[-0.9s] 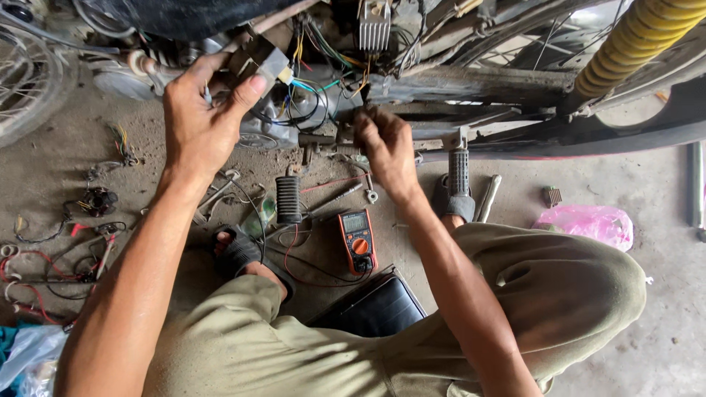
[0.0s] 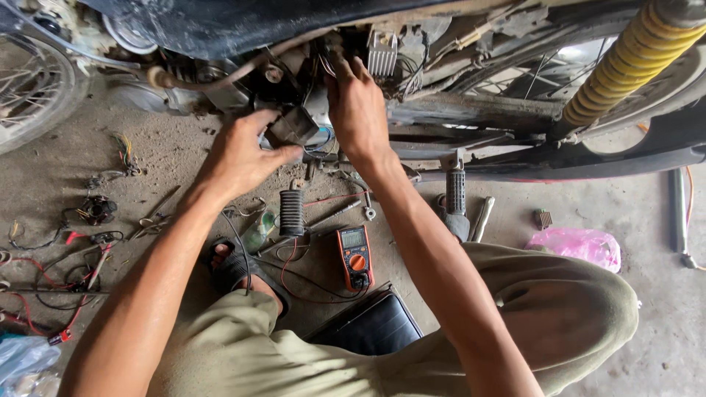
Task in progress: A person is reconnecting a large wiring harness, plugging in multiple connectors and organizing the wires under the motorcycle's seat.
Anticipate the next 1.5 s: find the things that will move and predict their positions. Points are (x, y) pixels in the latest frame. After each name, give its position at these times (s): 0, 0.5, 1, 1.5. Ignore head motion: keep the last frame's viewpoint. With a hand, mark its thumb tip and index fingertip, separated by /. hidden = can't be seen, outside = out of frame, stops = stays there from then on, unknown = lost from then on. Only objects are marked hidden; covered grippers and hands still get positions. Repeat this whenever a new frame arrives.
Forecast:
multicolored wiring harness: (328, 105) (328, 136) (327, 133) (325, 127)
left hand: (303, 158)/(276, 115) (311, 168)/(303, 138) (309, 170)/(300, 138) (308, 172)/(291, 132)
right hand: (329, 78)/(332, 50) (332, 59)/(338, 51) (342, 51)/(338, 47) (316, 41)/(315, 32)

